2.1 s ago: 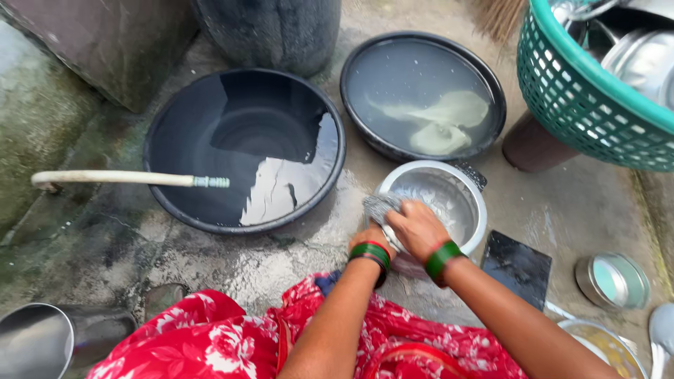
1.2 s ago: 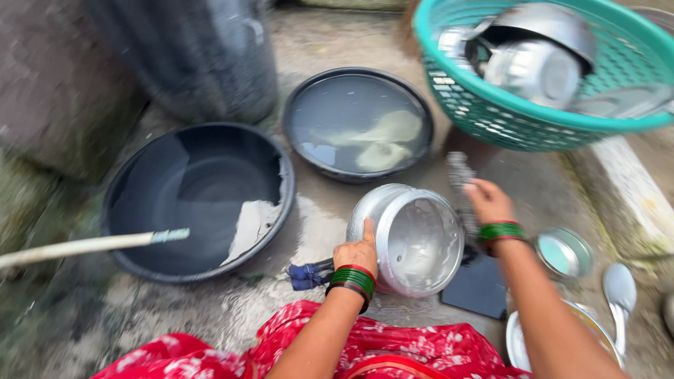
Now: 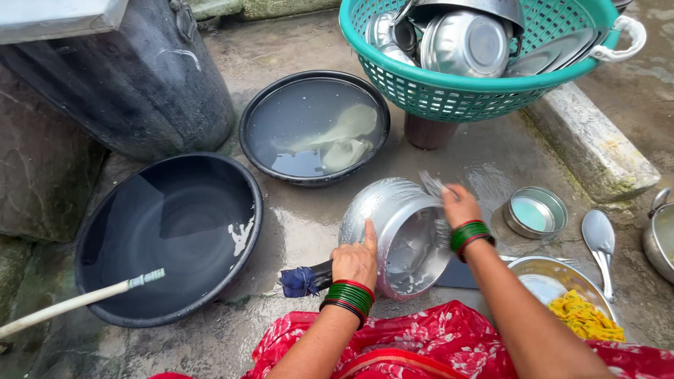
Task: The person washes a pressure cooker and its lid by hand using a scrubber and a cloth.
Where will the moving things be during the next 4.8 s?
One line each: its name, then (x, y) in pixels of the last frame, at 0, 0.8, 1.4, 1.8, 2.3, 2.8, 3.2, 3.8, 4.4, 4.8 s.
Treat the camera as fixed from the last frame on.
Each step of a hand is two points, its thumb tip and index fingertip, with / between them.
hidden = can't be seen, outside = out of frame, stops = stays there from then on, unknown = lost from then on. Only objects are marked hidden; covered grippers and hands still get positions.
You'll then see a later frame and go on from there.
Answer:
steel wool scrubber: (433, 189) (458, 199) (396, 210) hidden hidden hidden hidden (392, 274) stops
left hand: (362, 254)/(364, 220) (347, 254)/(351, 219) (349, 252)/(347, 220) (352, 248)/(356, 217) (354, 246)/(357, 214) (353, 244)/(354, 211) (350, 243)/(352, 211) (351, 241)/(352, 211) (355, 243)/(355, 210) (360, 246)/(357, 211)
right hand: (443, 188)/(446, 184) (469, 184)/(464, 182) (395, 236)/(390, 229) (387, 258)/(384, 249) (382, 260)/(384, 250) (401, 254)/(396, 242) (378, 244)/(376, 240) (392, 256)/(392, 256) (428, 255)/(425, 252) (399, 258)/(399, 258)

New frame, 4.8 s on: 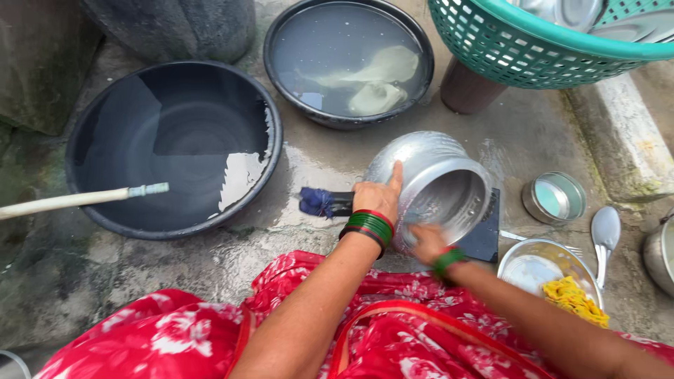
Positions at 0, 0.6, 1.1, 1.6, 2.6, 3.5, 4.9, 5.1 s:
steel wool scrubber: (409, 232) hidden hidden (440, 221) hidden (450, 201) hidden hidden
left hand: (390, 197)/(395, 160) (398, 203)/(405, 163) (404, 202)/(416, 165) (404, 191)/(410, 157) stops
right hand: (417, 220)/(416, 220) (401, 231)/(398, 228) (410, 229)/(406, 225) (451, 220)/(445, 211) (437, 238)/(436, 235) (454, 222)/(452, 219) (402, 222)/(402, 221) (423, 216)/(423, 221)

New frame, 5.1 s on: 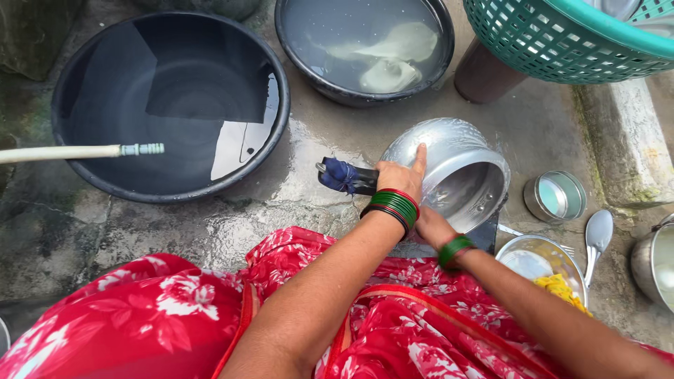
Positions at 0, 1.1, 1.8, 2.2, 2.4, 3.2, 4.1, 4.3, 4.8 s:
aluminium pressure cooker with black handle: (445, 177) (453, 180) (450, 178) (449, 176) (450, 179) (427, 173) (385, 185) (390, 190) (413, 186)
steel wool scrubber: hidden hidden hidden (460, 190) hidden hidden (422, 184) (420, 179) (416, 203)
left hand: (413, 181)/(422, 142) (417, 183)/(429, 144) (416, 182)/(429, 144) (414, 180)/(424, 144) (414, 182)/(428, 143) (399, 191)/(400, 157) (391, 144)/(399, 128) (377, 145)/(389, 130) (433, 177)/(465, 155)
right hand: (428, 205)/(427, 210) (416, 214)/(416, 213) (407, 219)/(404, 214) (445, 217)/(444, 211) (412, 220)/(411, 215) (385, 203)/(387, 195) (413, 229)/(413, 227) (430, 219)/(422, 214) (388, 245)/(386, 232)

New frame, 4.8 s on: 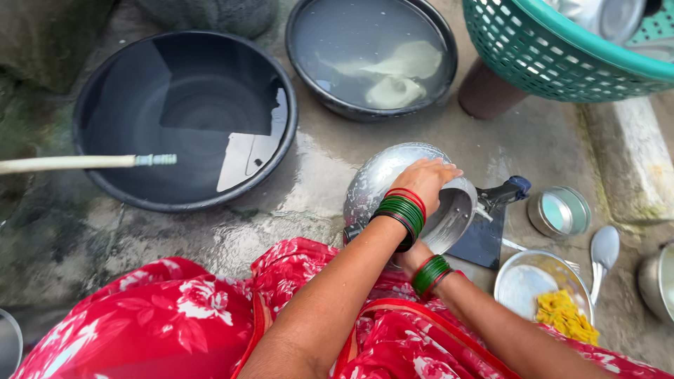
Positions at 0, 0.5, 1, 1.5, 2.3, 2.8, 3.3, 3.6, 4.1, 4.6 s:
aluminium pressure cooker with black handle: (409, 202) (404, 203) (408, 206) (359, 244) (395, 187) (398, 184) (392, 187) (391, 184) (394, 178) (394, 179)
steel wool scrubber: (412, 219) (409, 238) (407, 255) (385, 256) hidden hidden (428, 193) hidden hidden hidden
left hand: (428, 194)/(457, 173) (422, 189)/(451, 168) (426, 188)/(453, 167) (409, 188)/(370, 153) (411, 136)/(383, 120) (416, 134)/(384, 115) (409, 132)/(382, 114) (395, 126)/(364, 110) (393, 122)/(362, 106) (397, 126)/(367, 107)
right hand: (385, 261)/(383, 247) (392, 237)/(385, 237) (419, 234)/(418, 231) (365, 284)/(353, 279) (380, 247)/(371, 243) (375, 237)/(371, 235) (420, 225)/(414, 222) (386, 190)/(381, 177) (361, 198)/(358, 182) (381, 184)/(386, 172)

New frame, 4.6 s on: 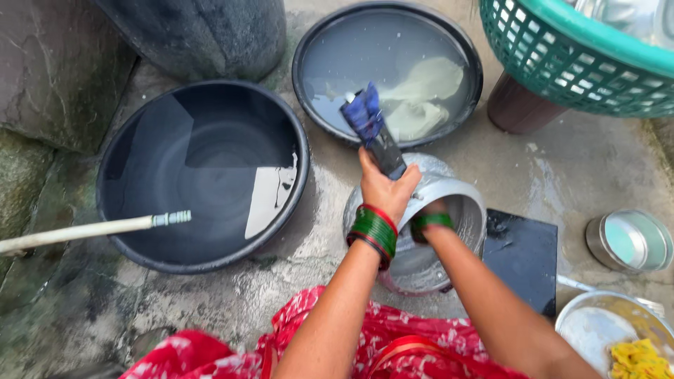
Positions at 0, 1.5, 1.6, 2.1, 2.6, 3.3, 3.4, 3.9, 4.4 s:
aluminium pressure cooker with black handle: (415, 222) (418, 221) (421, 221) (418, 221) (427, 220) (466, 231) (476, 237) (501, 244) (507, 248)
steel wool scrubber: hidden hidden hidden hidden (419, 249) (582, 283) (561, 260) (544, 186) (514, 189)
left hand: (415, 164)/(381, 143) (428, 166)/(396, 144) (429, 168)/(399, 149) (423, 167)/(393, 147) (441, 173)/(420, 144) (519, 188)/(524, 149) (562, 193)/(545, 146) (616, 329)/(633, 293) (556, 289)/(554, 254)
right hand: (411, 207)/(416, 192) (386, 235)/(386, 223) (398, 207)/(402, 196) (415, 210)/(422, 203) (420, 221)/(403, 224) (620, 302)/(577, 264) (551, 259)/(557, 235) (559, 214)/(556, 195) (513, 231)/(515, 188)

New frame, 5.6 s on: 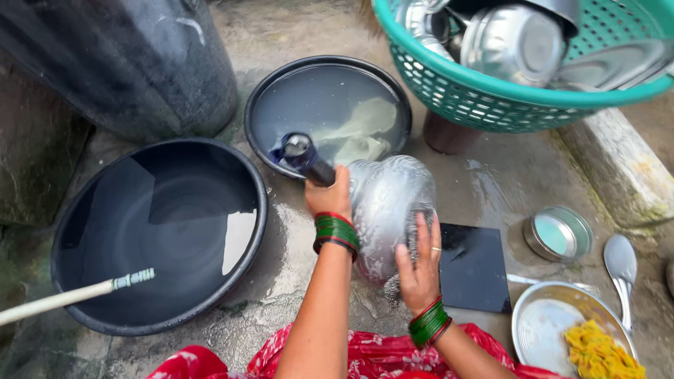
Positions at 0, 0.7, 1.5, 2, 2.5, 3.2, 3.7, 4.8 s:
steel wool scrubber: (417, 226) (408, 199) (433, 216) (404, 162) (397, 184) (412, 163) (394, 189) (469, 261)
left hand: (341, 165)/(330, 170) (344, 157)/(331, 164) (338, 162)/(327, 170) (336, 164)/(324, 170) (336, 164)/(326, 170) (334, 166)/(323, 172) (334, 166)/(324, 173) (356, 175)/(349, 175)
right hand: (409, 242)/(427, 213) (402, 209)/(412, 184) (433, 168)/(429, 171) (412, 159)/(410, 149) (389, 198)/(396, 171) (415, 165)/(417, 150) (389, 205)/(400, 178) (483, 223)/(486, 221)

